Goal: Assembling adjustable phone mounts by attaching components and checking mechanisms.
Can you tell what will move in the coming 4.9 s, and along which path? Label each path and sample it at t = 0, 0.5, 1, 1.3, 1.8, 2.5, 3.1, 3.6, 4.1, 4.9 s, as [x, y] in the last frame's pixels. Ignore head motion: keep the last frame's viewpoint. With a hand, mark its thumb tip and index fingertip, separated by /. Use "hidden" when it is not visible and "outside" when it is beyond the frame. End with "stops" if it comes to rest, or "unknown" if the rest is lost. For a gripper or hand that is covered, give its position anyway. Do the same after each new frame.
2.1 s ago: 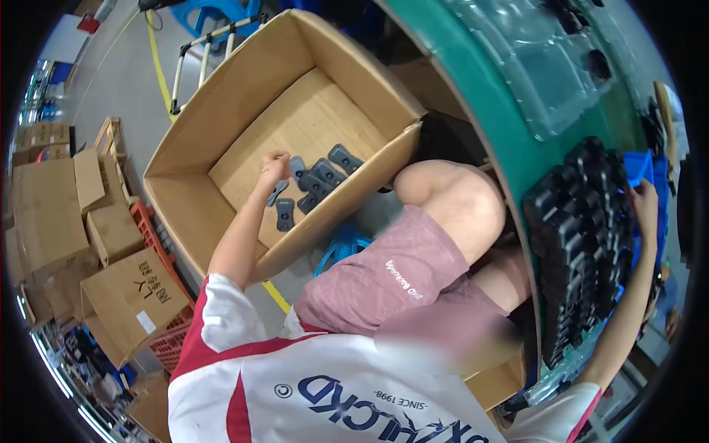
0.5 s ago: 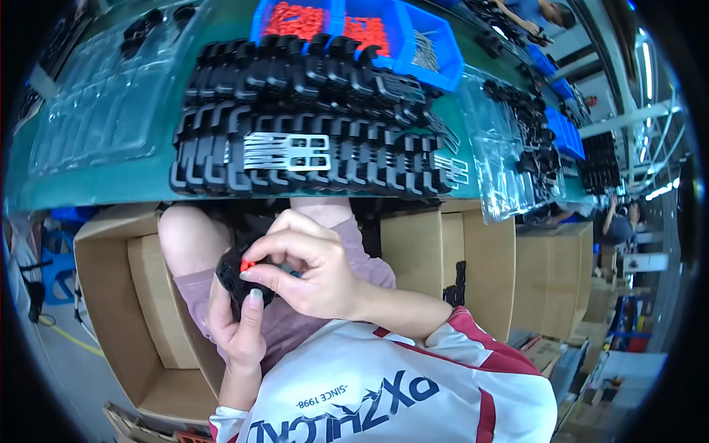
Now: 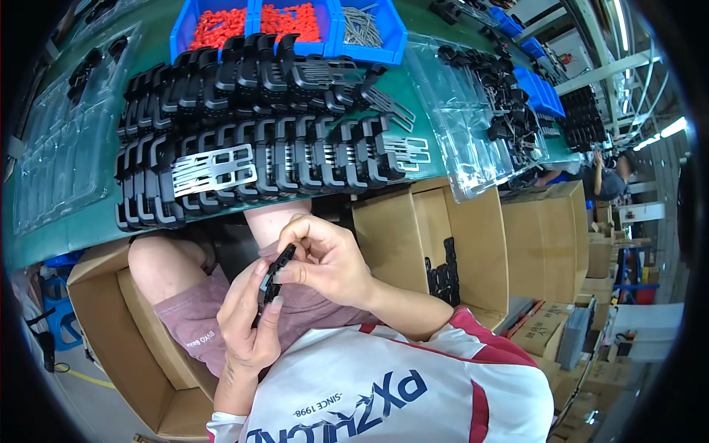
black phone mount base plate: [273, 281] [245, 277] [233, 280] [223, 288] [203, 304] [199, 311] [190, 307] [90, 59] [81, 42] [210, 325]
red release button: [217, 275] [240, 257] [227, 257] [216, 265] [197, 282] [192, 289] [190, 293] [88, 39] [81, 20] [207, 306]
corner clamp with toothed metal arm: hidden hidden [499, 52] [465, 90] [211, 274] [204, 280] [202, 285] [100, 29] [91, 15] [231, 295]
left hand: [277, 300]/[262, 261] [247, 285]/[242, 251] [227, 296]/[226, 257] [215, 304]/[218, 262] [174, 322]/[199, 274] [165, 325]/[197, 277] [192, 309]/[188, 296] [89, 54]/[92, 55] [83, 30]/[85, 32] [206, 336]/[201, 311]
right hand: [274, 277]/[276, 254] [445, 54]/[442, 37] [492, 50]/[492, 40] [465, 93]/[455, 65] [225, 254]/[206, 230] [214, 276]/[193, 232] [223, 315]/[188, 242] [267, 300]/[247, 272] [269, 292]/[251, 267] [284, 186]/[274, 131]

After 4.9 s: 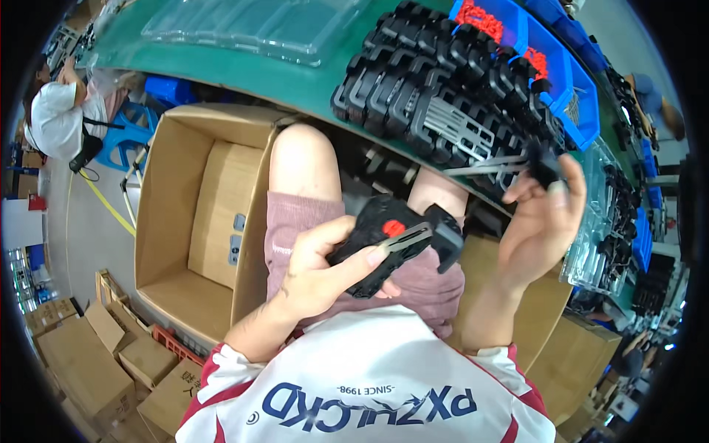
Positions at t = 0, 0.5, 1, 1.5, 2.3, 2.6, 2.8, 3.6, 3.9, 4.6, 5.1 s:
black phone mount base plate: [380, 246] [386, 257] [390, 257] [389, 257] [373, 245] [355, 221] [350, 216] [356, 193] [356, 193] [360, 193] [384, 213]
red release button: [393, 228] [409, 240] [411, 241] [408, 241] [385, 217] [356, 191] [352, 184] [345, 143] [347, 144] [356, 151] [385, 171]
corner clamp with toothed metal arm: [430, 234] [439, 247] [440, 250] [437, 250] [412, 213] [382, 173] [376, 164] [369, 109] [372, 110] [388, 112] [427, 150]
corner clamp with toothed metal arm: [526, 165] [404, 213] [404, 219] [400, 216] [367, 196] [335, 172] [327, 166] [315, 118] [317, 116] [319, 122] [345, 146]
bottom clamp with slotted metal plate: hidden hidden hidden hidden [423, 137] [435, 124] [440, 131] [361, 214] [364, 213] [365, 222] [385, 240]
left hand: [368, 253]/[379, 229] [376, 269]/[393, 247] [390, 267]/[395, 256] [390, 265]/[394, 257] [372, 225]/[363, 245] [350, 204]/[345, 229] [342, 194]/[340, 222] [340, 154]/[351, 180] [329, 160]/[346, 179] [351, 228]/[356, 188] [372, 253]/[378, 206]
right hand: [539, 188]/[547, 149] [433, 200]/[417, 174] [430, 219]/[416, 187] [425, 216]/[407, 184] [433, 175]/[439, 137] [429, 141]/[440, 113] [445, 145]/[459, 114] [405, 266]/[394, 262] [405, 267]/[397, 262] [406, 270]/[393, 269] [411, 241]/[420, 164]

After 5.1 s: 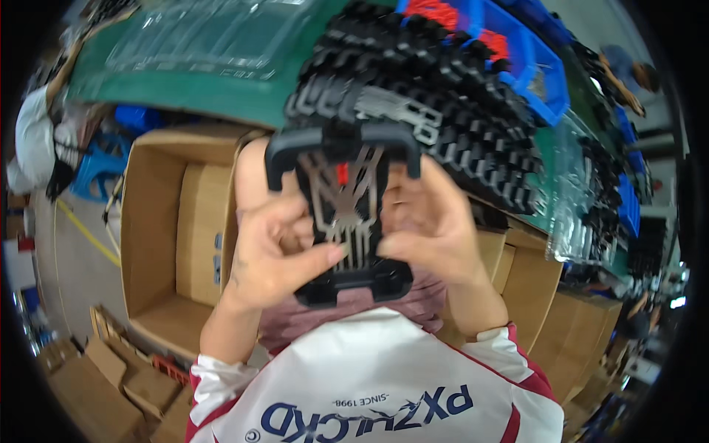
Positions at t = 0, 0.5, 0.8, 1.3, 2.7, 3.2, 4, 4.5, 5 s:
black phone mount base plate: [347, 216] [378, 207] [370, 199] [329, 196] [350, 201] [355, 215] [352, 222] stops
red release button: [342, 173] [374, 169] [362, 163] [323, 161] [344, 164] [354, 173] stops
corner clamp with toothed metal arm: [384, 146] [415, 147] [403, 142] [356, 136] [379, 127] [374, 142] [370, 143] [367, 145] [367, 138]
corner clamp with toothed metal arm: [299, 153] [327, 142] [312, 138] [282, 139] [313, 138] [321, 144] [322, 149] [321, 148] [330, 152]
bottom clamp with slotted metal plate: [350, 244] [382, 242] [374, 236] [338, 227] [352, 234] [358, 254] [352, 263] stops
small red gear: hidden hidden hidden hidden [441, 145] [336, 216] [331, 226] stops
left hand: [339, 258]/[340, 209] [368, 250]/[342, 141] [352, 236]/[301, 116] [322, 230]/[270, 126] [334, 244]/[279, 146] [340, 253]/[286, 151] [337, 260]/[287, 152] [335, 259]/[287, 156] [337, 258]/[285, 163]
right hand: [378, 241]/[379, 161] [387, 225]/[400, 136] [384, 232]/[388, 132] [492, 27]/[490, 24] [441, 154]/[437, 129] [341, 224]/[348, 211] [333, 220]/[335, 211] [333, 223]/[343, 210] [335, 221]/[348, 213]

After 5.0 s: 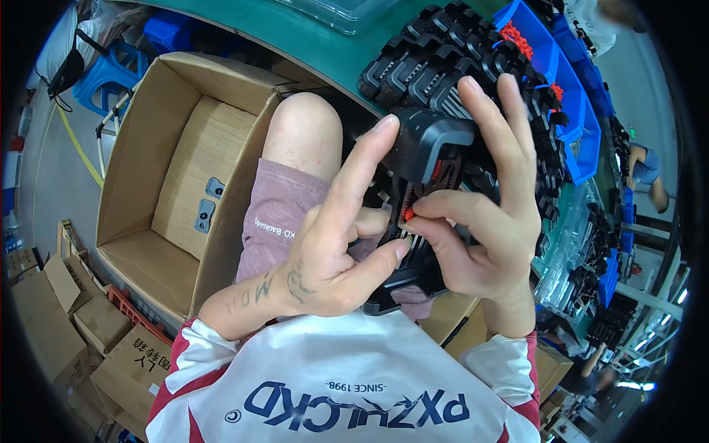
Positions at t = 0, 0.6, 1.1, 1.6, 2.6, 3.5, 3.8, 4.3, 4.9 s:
black phone mount base plate: [419, 216] [420, 201] [410, 207] [395, 211] [395, 199] [398, 214] stops
red release button: [438, 169] [428, 161] [420, 170] [405, 173] [401, 158] [407, 174] stops
corner clamp with toothed metal arm: [470, 142] [473, 134] [473, 148] [460, 152] [450, 131] [457, 148] [458, 151] [454, 153] [452, 154]
corner clamp with toothed metal arm: [423, 138] [404, 121] [397, 133] [371, 138] [370, 116] [380, 129] [380, 130] [381, 133] [377, 135]
bottom clamp with slotted metal plate: [408, 260] [412, 238] [398, 247] [385, 250] [388, 241] [390, 256] stops
small red gear: [409, 213] [405, 201] [391, 213] [375, 217] [377, 200] [381, 213] stops
small red gear: hidden hidden hidden hidden [473, 221] [411, 225] stops
left hand: [386, 248]/[371, 130] [382, 241]/[364, 118] [371, 245]/[346, 112] [362, 244]/[327, 115] [361, 241]/[325, 108] [368, 239]/[331, 118] [369, 245]/[333, 123] [368, 241]/[334, 123] [364, 242]/[326, 125]
right hand: [413, 211]/[432, 208] [505, 165]/[520, 146] [562, 86]/[554, 79] [556, 89]/[548, 87] [475, 224]/[477, 201] [403, 236]/[411, 212] [410, 231]/[418, 215] [413, 237]/[416, 218] [404, 239]/[413, 218]

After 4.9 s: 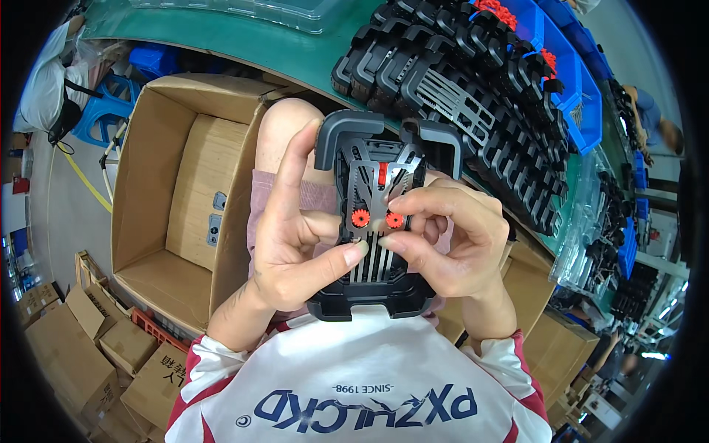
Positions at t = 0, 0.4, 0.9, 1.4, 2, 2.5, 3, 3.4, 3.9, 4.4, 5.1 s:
black phone mount base plate: [377, 214] [377, 212] [375, 212] [378, 211] [392, 225] [370, 219] [367, 215] [368, 208] [379, 174] [374, 177] [366, 176]
red release button: [382, 174] [381, 173] [378, 172] [381, 171] [392, 184] [370, 178] [364, 174] [364, 168] [380, 134] [374, 136] [364, 134]
corner clamp with toothed metal arm: [431, 142] [429, 140] [425, 139] [429, 138] [442, 160] [408, 152] [404, 149] [406, 142] [423, 92] [414, 100] [403, 95]
corner clamp with toothed metal arm: [348, 134] [352, 137] [345, 136] [345, 134] [345, 153] [325, 144] [323, 141] [323, 134] [346, 96] [344, 106] [329, 100]
bottom clamp with slotted metal plate: [373, 258] [374, 253] [373, 253] [377, 253] [397, 262] [378, 258] [374, 256] [374, 253] [384, 221] [377, 221] [370, 221]
small red gear: [361, 218] [361, 216] [359, 215] [360, 217] [374, 230] [354, 222] [350, 219] [351, 214] [364, 180] [362, 183] [353, 180]
small red gear: [394, 220] [394, 216] [393, 218] [395, 217] [410, 229] [386, 221] [382, 219] [384, 213] [398, 177] [391, 177] [382, 176]
thin metal coil spring: hidden hidden hidden hidden hidden hidden hidden [587, 95] [472, 210] [382, 213] [370, 219]
thin metal coil spring: hidden hidden hidden hidden hidden hidden hidden hidden [485, 220] [419, 234] [445, 230]
left hand: [349, 246]/[296, 132] [354, 245]/[296, 133] [351, 244]/[294, 133] [347, 246]/[296, 137] [359, 258]/[305, 136] [355, 251]/[284, 134] [347, 256]/[289, 136] [352, 242]/[289, 125] [360, 217]/[302, 106] [355, 215]/[297, 108] [348, 216]/[286, 108]
right hand: [390, 237]/[395, 216] [395, 225]/[398, 212] [397, 231]/[392, 211] [401, 221]/[410, 220] [477, 201]/[481, 188] [572, 106]/[569, 107] [582, 101]/[582, 109] [602, 93]/[596, 93] [452, 206]/[477, 155] [391, 229]/[391, 213] [407, 236]/[410, 211]

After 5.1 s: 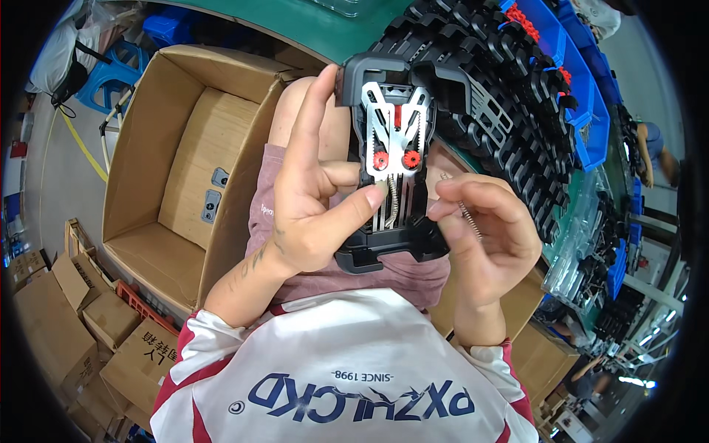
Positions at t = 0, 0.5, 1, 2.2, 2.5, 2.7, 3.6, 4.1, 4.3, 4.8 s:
black phone mount base plate: [394, 157] [394, 158] [396, 158] [452, 196] [475, 214] [471, 215] [403, 185] [337, 159] [342, 160] [352, 199]
red release button: [398, 116] [399, 117] [398, 117] [471, 160] [489, 184] [479, 186] [382, 159] [308, 138] [317, 141] [339, 184]
corner clamp with toothed metal arm: [441, 84] [442, 86] [441, 85] [494, 136] [508, 154] [494, 155] [398, 113] [311, 90] [323, 95] [367, 151]
corner clamp with toothed metal arm: [368, 78] [370, 78] [373, 81] [483, 126] [499, 168] [479, 171] [338, 175] [265, 162] [274, 165] [319, 232]
bottom clamp with slotted metal plate: [393, 203] [391, 203] [393, 201] [439, 233] [465, 245] [469, 243] [427, 205] [367, 173] [371, 175] [389, 197]
small red gear: [381, 161] [380, 161] [382, 162] [450, 194] [472, 219] [468, 219] [398, 195] [332, 170] [341, 173] [357, 198]
small red gear: [411, 159] [411, 160] [411, 158] [456, 196] [477, 211] [476, 211] [417, 174] [348, 145] [355, 148] hidden
thin metal coil spring: [393, 202] [393, 201] [395, 197] [436, 235] [463, 247] [466, 245] [422, 208] [362, 179] [367, 180] hidden
thin metal coil spring: [469, 218] [421, 199] [406, 194] [439, 234] [466, 244] [470, 241] [428, 201] [367, 170] [372, 172] hidden
black plastic cover plate: hidden hidden hidden [451, 308] [448, 273] [459, 275] [523, 262] [463, 223] [477, 226] [438, 231]
left hand: [371, 196]/[320, 80] [368, 194]/[320, 79] [370, 192]/[322, 84] [445, 223]/[458, 149] [462, 247]/[481, 188] [469, 244]/[471, 189] [398, 212]/[400, 185] [333, 191]/[331, 164] [348, 191]/[338, 164] [353, 210]/[349, 193]
right hand: [429, 222]/[438, 196] [407, 213]/[415, 183] [406, 219]/[409, 194] [460, 299]/[458, 300] [443, 273]/[450, 280] [453, 274]/[452, 277] [520, 302]/[530, 226] [433, 222]/[479, 203] [433, 223]/[485, 200] [375, 224]/[429, 168]

